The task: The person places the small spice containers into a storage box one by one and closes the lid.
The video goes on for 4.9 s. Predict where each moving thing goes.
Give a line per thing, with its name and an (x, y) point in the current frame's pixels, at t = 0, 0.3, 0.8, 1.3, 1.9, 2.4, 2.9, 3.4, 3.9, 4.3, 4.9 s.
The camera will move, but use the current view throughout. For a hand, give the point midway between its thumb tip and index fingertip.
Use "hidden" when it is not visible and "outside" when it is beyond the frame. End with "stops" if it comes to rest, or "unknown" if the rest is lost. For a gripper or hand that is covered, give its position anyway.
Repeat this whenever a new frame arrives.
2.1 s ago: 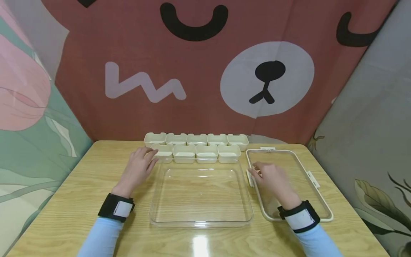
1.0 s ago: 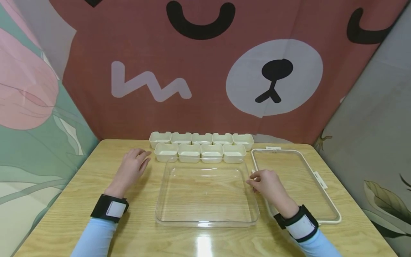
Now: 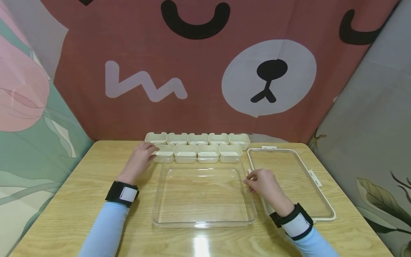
small cream spice container: (163, 153) (163, 153) (164, 153) (164, 154) (162, 154) (158, 153) (155, 151) (158, 151) (166, 154) (173, 156) (183, 160)
left hand: (158, 153) (160, 154) (161, 157) (161, 157) (160, 156) (156, 156) (152, 156) (155, 157) (163, 160) (170, 163) (177, 167)

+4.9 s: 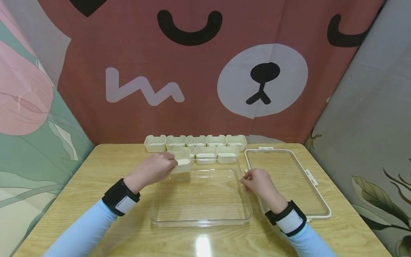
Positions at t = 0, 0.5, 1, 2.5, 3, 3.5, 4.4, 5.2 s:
small cream spice container: (180, 161) (183, 165) (182, 170) (176, 172) stops
left hand: (174, 167) (179, 170) (179, 174) (171, 177) (174, 177) (174, 177) (175, 177) (174, 173)

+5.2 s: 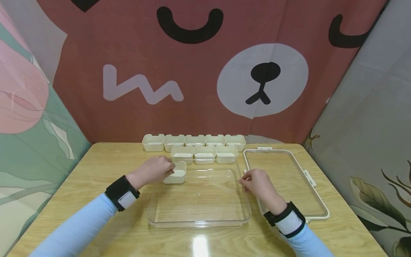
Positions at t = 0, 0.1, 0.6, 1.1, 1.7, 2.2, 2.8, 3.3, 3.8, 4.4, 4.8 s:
left hand: (172, 173) (172, 171) (174, 159) (177, 154) (178, 155) (175, 155) (174, 155) (174, 155) (174, 153) stops

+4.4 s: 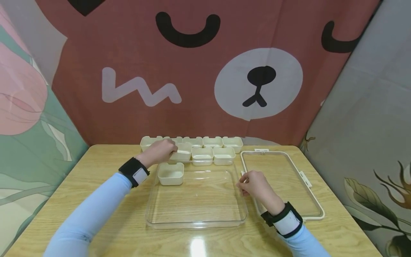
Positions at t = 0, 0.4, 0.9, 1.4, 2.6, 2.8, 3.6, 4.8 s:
small cream spice container: (181, 151) (183, 150) (186, 151) (192, 153) (202, 165) (202, 166) (205, 171) (200, 173)
left hand: (174, 153) (174, 153) (177, 155) (182, 158) (193, 169) (193, 170) (198, 174) (193, 175)

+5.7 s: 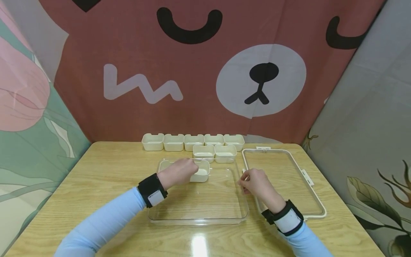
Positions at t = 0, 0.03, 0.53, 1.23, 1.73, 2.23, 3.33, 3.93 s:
left hand: (192, 174) (192, 174) (192, 173) (195, 172) (195, 172) (192, 172) (199, 153) (199, 150)

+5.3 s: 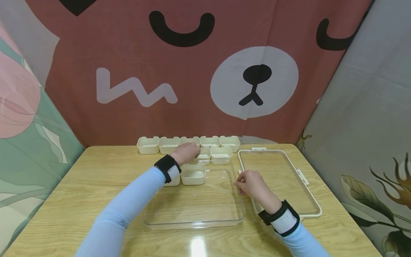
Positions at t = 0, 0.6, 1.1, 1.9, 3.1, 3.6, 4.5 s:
small cream spice container: (201, 156) (201, 156) (201, 156) (201, 156) (203, 150) (208, 149) (219, 154)
left hand: (195, 156) (195, 156) (195, 155) (195, 153) (195, 150) (198, 150) (207, 157)

